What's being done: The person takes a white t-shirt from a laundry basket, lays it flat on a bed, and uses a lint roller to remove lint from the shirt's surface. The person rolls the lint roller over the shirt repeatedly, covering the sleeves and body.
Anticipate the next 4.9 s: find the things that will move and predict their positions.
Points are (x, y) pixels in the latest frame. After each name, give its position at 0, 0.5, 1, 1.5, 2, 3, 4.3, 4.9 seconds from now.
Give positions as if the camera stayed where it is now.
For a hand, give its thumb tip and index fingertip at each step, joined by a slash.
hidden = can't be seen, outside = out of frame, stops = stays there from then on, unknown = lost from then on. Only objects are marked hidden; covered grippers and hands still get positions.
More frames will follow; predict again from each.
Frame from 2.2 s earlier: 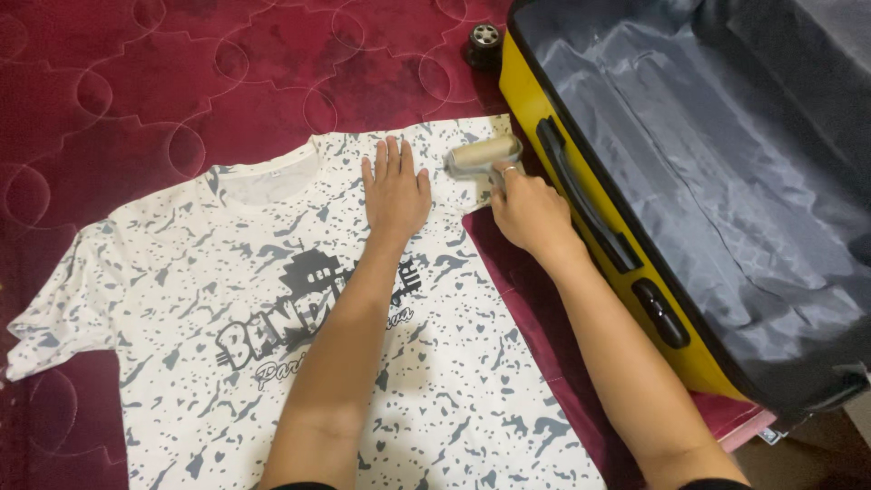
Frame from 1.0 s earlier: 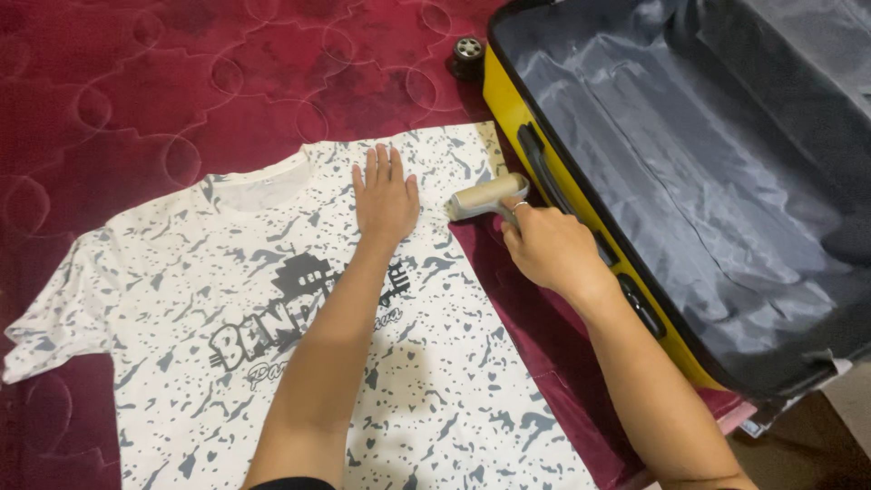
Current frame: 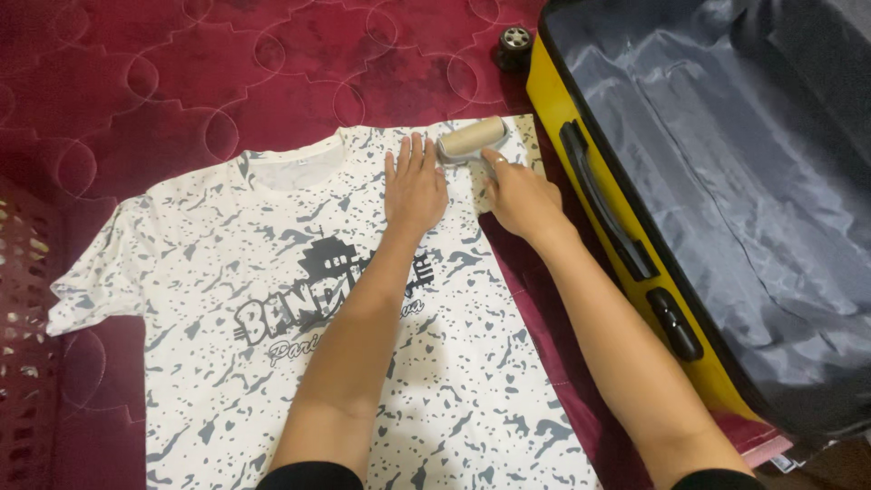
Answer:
gray lint roller with tan roll: (474, 143) (492, 183) (482, 148) (507, 212) (419, 161) (408, 177) (403, 129) (404, 133)
left hand: (440, 171)/(427, 140) (440, 172)/(427, 138) (442, 170)/(430, 137) (405, 150)/(405, 135) (418, 228)/(407, 215) (440, 230)/(402, 188) (432, 183)/(395, 138) (432, 193)/(395, 149)
right hand: (487, 183)/(487, 151) (509, 199)/(512, 181) (493, 191)/(496, 155) (526, 248)/(529, 216) (439, 190)/(446, 160) (451, 151)/(440, 138) stops

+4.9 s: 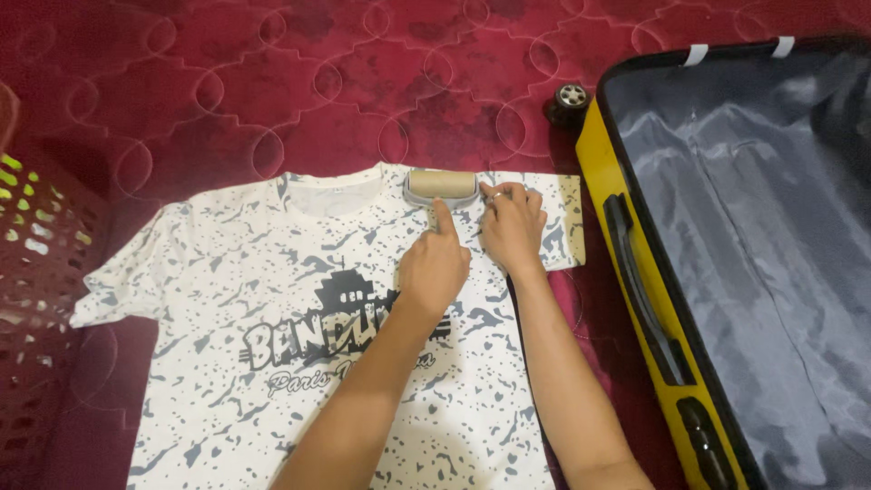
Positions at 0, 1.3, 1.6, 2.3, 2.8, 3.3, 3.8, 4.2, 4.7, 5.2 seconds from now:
gray lint roller with tan roll: (442, 188) (443, 175) (446, 221) (449, 250) (445, 179) (446, 180) (411, 245) (390, 181) (391, 169) (389, 249)
left hand: (461, 250)/(431, 201) (467, 232)/(433, 186) (471, 278)/(437, 233) (471, 291)/(439, 257) (472, 231)/(434, 186) (469, 235)/(434, 190) (437, 302)/(399, 257) (416, 230)/(380, 188) (418, 221)/(380, 176) (422, 304)/(379, 259)
right hand: (491, 210)/(482, 188) (491, 213)/(482, 189) (491, 212)/(481, 190) (491, 212)/(483, 191) (492, 214)/(482, 192) (491, 213)/(483, 192) (476, 211)/(468, 194) (447, 225)/(445, 196) stops

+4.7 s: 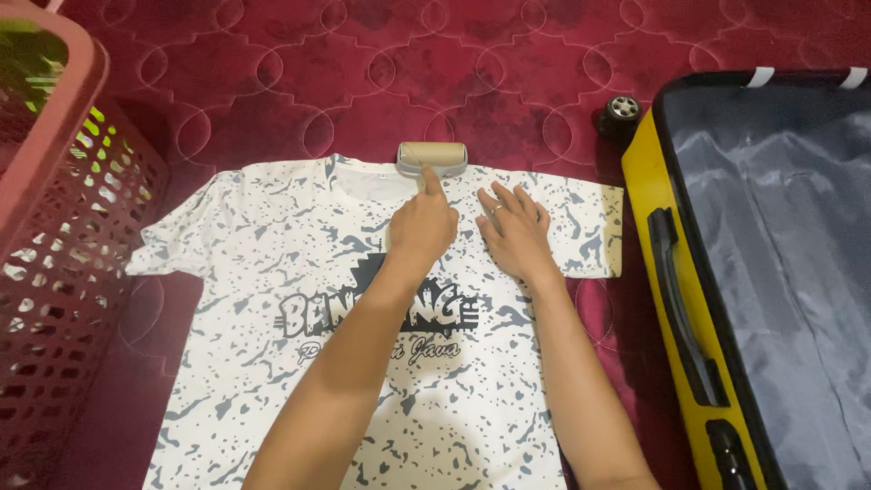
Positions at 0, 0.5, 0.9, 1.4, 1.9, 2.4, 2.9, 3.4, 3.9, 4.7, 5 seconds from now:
gray lint roller with tan roll: (431, 159) (423, 238) (416, 164) (417, 165) (459, 231) (474, 173) (475, 173) (470, 235) (477, 175) (382, 174) (385, 169)
left hand: (452, 214)/(420, 166) (449, 296)/(412, 247) (435, 217)/(403, 172) (434, 220)/(404, 174) (470, 291)/(442, 240) (488, 228)/(459, 176) (486, 227)/(458, 179) (485, 290)/(456, 238) (489, 234)/(466, 187) (361, 192)/(348, 157) (358, 193)/(347, 159)
right hand: (480, 222)/(481, 193) (480, 221)/(480, 193) (481, 222)/(481, 195) (482, 223)/(482, 195) (513, 200)/(514, 187) (519, 208)/(518, 192) (519, 212)/(521, 192) (525, 204)/(519, 192) (514, 199)/(517, 191) (385, 213)/(392, 185) (389, 204)/(398, 176)

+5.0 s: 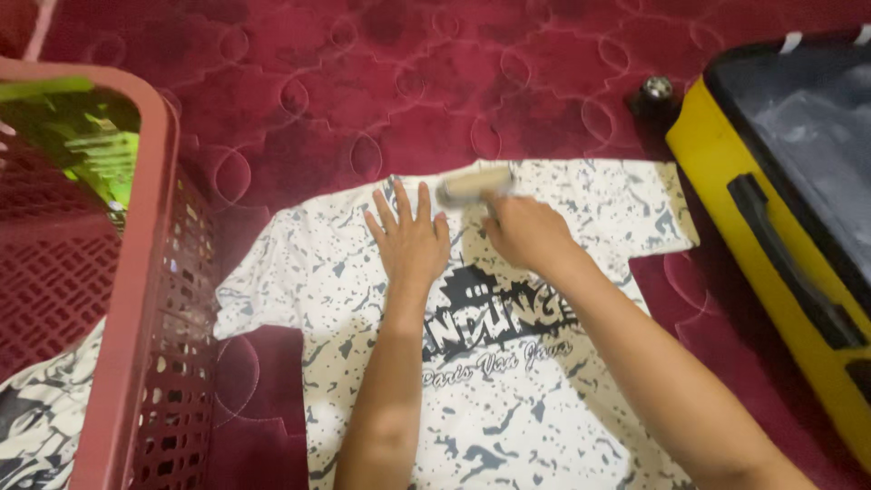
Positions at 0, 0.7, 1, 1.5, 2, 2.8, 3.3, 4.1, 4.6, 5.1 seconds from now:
gray lint roller with tan roll: (476, 188) (483, 200) (479, 184) (503, 223) (519, 180) (575, 229) (557, 183) (523, 233) (498, 180) (509, 197)
left hand: (441, 216)/(421, 184) (439, 217)/(420, 182) (440, 215)/(421, 182) (439, 210)/(417, 179) (484, 237)/(472, 203) (485, 239)/(472, 203) (483, 238)/(471, 202) (465, 223)/(450, 189) (441, 218)/(419, 187) (449, 217)/(425, 186)
right hand: (489, 222)/(487, 192) (495, 240)/(491, 209) (492, 230)/(490, 198) (529, 267)/(521, 231) (532, 227)/(529, 192) (592, 269)/(587, 241) (566, 222)/(565, 191) (545, 270)/(536, 239) (516, 217)/(511, 188) (529, 237)/(522, 211)

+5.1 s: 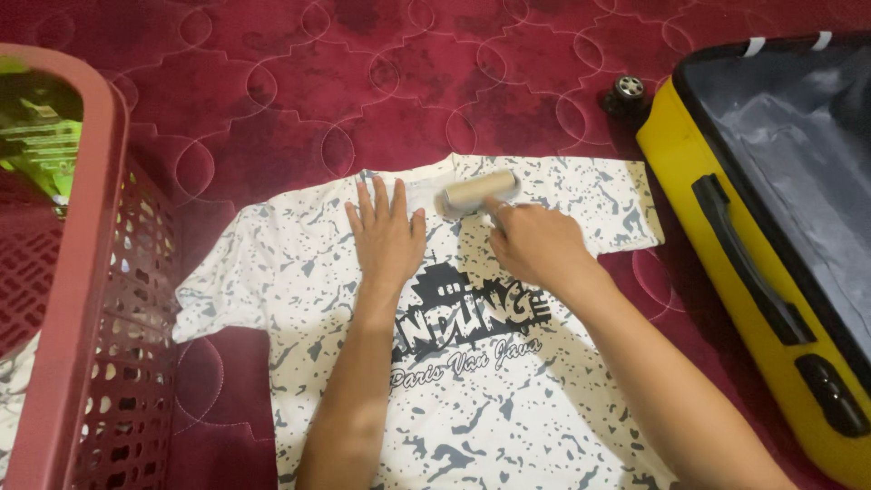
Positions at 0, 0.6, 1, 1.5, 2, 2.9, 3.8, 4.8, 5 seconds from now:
gray lint roller with tan roll: (479, 193) (446, 184) (451, 182) (467, 217) (446, 171) (497, 229) (497, 223) (517, 167) (525, 195)
left hand: (421, 213)/(397, 181) (418, 215)/(396, 185) (418, 214)/(397, 184) (420, 215)/(397, 183) (418, 216)/(398, 185) (417, 217)/(397, 185) (423, 213)/(406, 181) (463, 243)/(458, 210) (463, 241)/(458, 210)
right hand: (498, 233)/(493, 207) (466, 214)/(458, 190) (467, 234)/(464, 197) (486, 261)/(479, 228) (458, 222)/(456, 183) (524, 259)/(513, 234) (526, 260)/(513, 227) (525, 212)/(523, 175) (539, 238)/(537, 206)

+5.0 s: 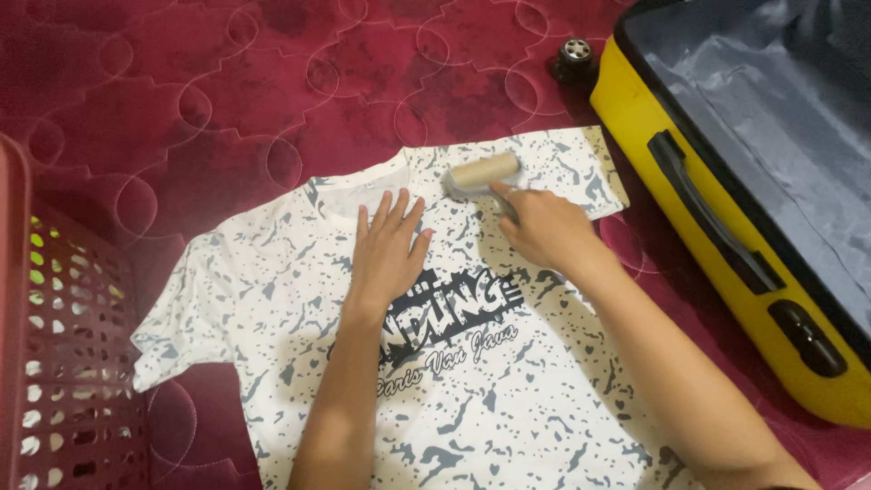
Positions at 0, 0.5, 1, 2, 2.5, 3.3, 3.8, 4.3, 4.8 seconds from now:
gray lint roller with tan roll: (483, 176) (424, 196) (407, 168) (400, 158) (431, 212) (409, 177) (453, 202) (430, 161) (470, 164)
left hand: (429, 232)/(420, 200) (383, 222)/(371, 195) (384, 221)/(370, 195) (380, 220)/(368, 194) (379, 220)/(366, 194) (378, 221)/(366, 194) (378, 223)/(366, 195) (396, 225)/(365, 196) (390, 222)/(364, 196)
right hand: (502, 217)/(497, 185) (449, 229)/(437, 202) (430, 215)/(418, 177) (421, 205)/(411, 168) (461, 259)/(447, 221) (432, 226)/(423, 188) (475, 236)/(465, 206) (448, 207)/(437, 166) (480, 208)/(477, 174)

